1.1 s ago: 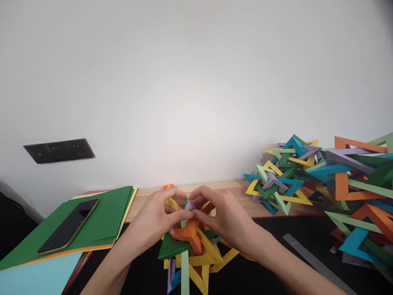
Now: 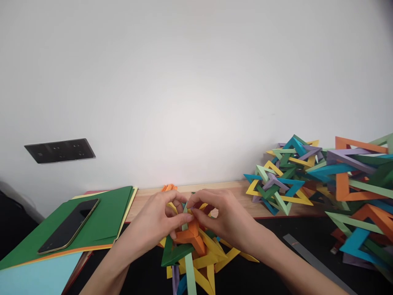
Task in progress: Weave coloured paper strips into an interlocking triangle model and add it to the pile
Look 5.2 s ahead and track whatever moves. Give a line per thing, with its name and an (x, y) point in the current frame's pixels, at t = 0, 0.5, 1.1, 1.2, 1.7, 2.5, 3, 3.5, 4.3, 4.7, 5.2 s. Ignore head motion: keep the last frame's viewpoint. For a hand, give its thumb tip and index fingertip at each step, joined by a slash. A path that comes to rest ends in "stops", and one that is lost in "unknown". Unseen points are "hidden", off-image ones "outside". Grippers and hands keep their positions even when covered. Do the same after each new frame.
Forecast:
right hand: (195, 211)/(190, 216) (194, 210)/(189, 208) (194, 211)/(191, 213) (195, 210)/(191, 212) (194, 210)/(190, 211) (195, 214)/(195, 211) (195, 209)/(195, 211) (195, 211)/(196, 213) (195, 216)/(195, 217) (194, 213)/(195, 218) (194, 217)/(200, 218)

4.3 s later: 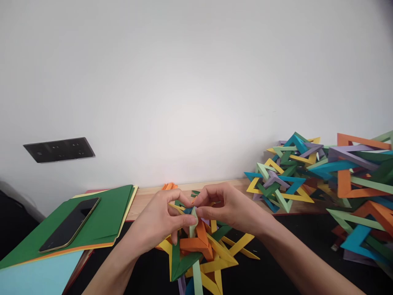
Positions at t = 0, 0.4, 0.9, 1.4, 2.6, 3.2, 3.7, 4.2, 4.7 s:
multicoloured interlocking paper triangle model: (196, 249) (196, 247) (196, 247) (197, 248) (196, 245) (200, 253) (200, 257) (186, 240) (180, 235)
left hand: (198, 218)/(192, 211) (197, 217)/(190, 210) (196, 213)/(193, 211) (200, 215)/(192, 213) (201, 218)/(191, 214) (204, 236)/(203, 204) (203, 242)/(205, 204) (187, 212)/(190, 208) (171, 199)/(174, 212)
right hand: (195, 214)/(195, 214) (194, 211)/(196, 216) (195, 214)/(201, 216) (196, 215)/(198, 220) (194, 212)/(189, 217) (195, 219)/(195, 227) (199, 228)/(199, 237) (203, 202)/(196, 208) (204, 203)/(205, 212)

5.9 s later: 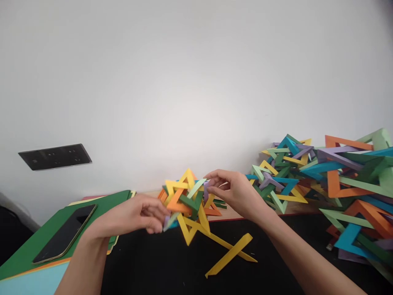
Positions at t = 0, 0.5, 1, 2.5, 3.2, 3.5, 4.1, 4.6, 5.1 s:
multicoloured interlocking paper triangle model: (187, 205) (186, 200) (184, 204) (179, 227) stops
left hand: (164, 227)/(170, 223) (170, 188)/(172, 178) (177, 198)/(177, 206) (176, 214)/(191, 211) (180, 216)/(188, 215) (180, 214)/(187, 213) (180, 212)/(185, 209) stops
right hand: (207, 188)/(203, 185) (201, 204)/(199, 207) (193, 216)/(197, 209) (186, 224)/(187, 221) (186, 220)/(189, 218) (184, 222)/(190, 218) (185, 217)/(188, 218) (186, 215)/(187, 213) (187, 215)/(187, 212)

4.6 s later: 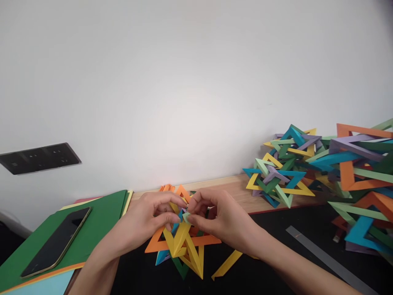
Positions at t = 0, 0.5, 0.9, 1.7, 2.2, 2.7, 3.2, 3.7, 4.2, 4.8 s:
left hand: (180, 214)/(187, 211) (180, 213)/(188, 213) (183, 214)/(187, 216) (185, 217)/(190, 217) (184, 216)/(188, 217) (186, 220)/(189, 219) (187, 218)/(190, 220) (186, 217)/(187, 213) (186, 209)/(187, 213) (188, 212)/(188, 217)
right hand: (188, 219)/(190, 218) (189, 219)/(189, 216) (190, 220)/(179, 213) (192, 220)/(185, 221) (193, 220)/(180, 220) (192, 221)/(183, 222) (191, 219)/(186, 223) (191, 212)/(187, 211) (197, 210)/(186, 207) (193, 212)/(186, 213)

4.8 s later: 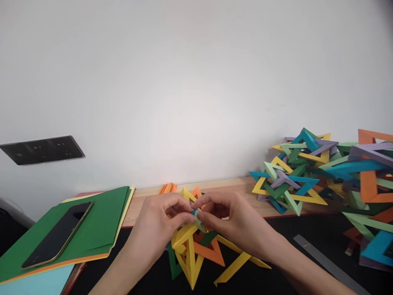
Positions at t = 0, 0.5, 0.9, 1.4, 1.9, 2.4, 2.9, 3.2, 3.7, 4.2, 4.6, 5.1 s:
multicoloured interlocking paper triangle model: (191, 238) (192, 247) (199, 251) (200, 254) (201, 257) (207, 264) (209, 271) (209, 271) (210, 272) (211, 272) (213, 271) (214, 268)
left hand: (194, 214)/(195, 220) (184, 215)/(189, 223) (186, 210)/(188, 210) (198, 224)/(200, 217) (195, 223)/(204, 216) (202, 229)/(204, 228) (201, 234)/(203, 234) (201, 236)/(203, 237) (202, 235)/(207, 230) (201, 235)/(207, 226) (199, 235)/(207, 231) (200, 232)/(208, 229)
right hand: (199, 215)/(192, 215) (199, 221)/(190, 225) (199, 220)/(193, 220) (199, 215)/(191, 211) (201, 218)/(192, 214) (203, 225)/(197, 220) (202, 227)/(198, 224) (201, 227)/(197, 227) (203, 226)/(197, 225) (205, 227)/(197, 223) (208, 229)/(199, 223) (211, 227)/(205, 224)

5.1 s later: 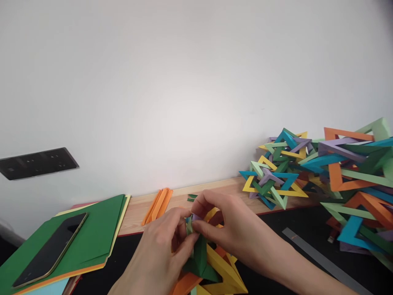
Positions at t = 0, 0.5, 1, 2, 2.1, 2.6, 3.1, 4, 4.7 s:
multicoloured interlocking paper triangle model: (202, 261) (202, 262) (204, 263) (200, 258) (199, 257) (202, 264) (202, 267) (205, 269) (211, 282)
left hand: (191, 230)/(198, 227) (194, 230)/(198, 224) (197, 234)/(198, 230) (198, 228)/(198, 219) (197, 225)/(197, 220) (202, 232)/(205, 235) (199, 241)/(200, 243) (205, 241)/(206, 236) (208, 248)/(190, 218)
right hand: (200, 224)/(193, 222) (199, 225)/(195, 224) (199, 227)/(196, 226) (200, 225)/(199, 226) (199, 225)/(198, 226) (203, 227)/(198, 232) (207, 239)/(200, 240) (208, 238)/(200, 242) (212, 246)/(201, 251)

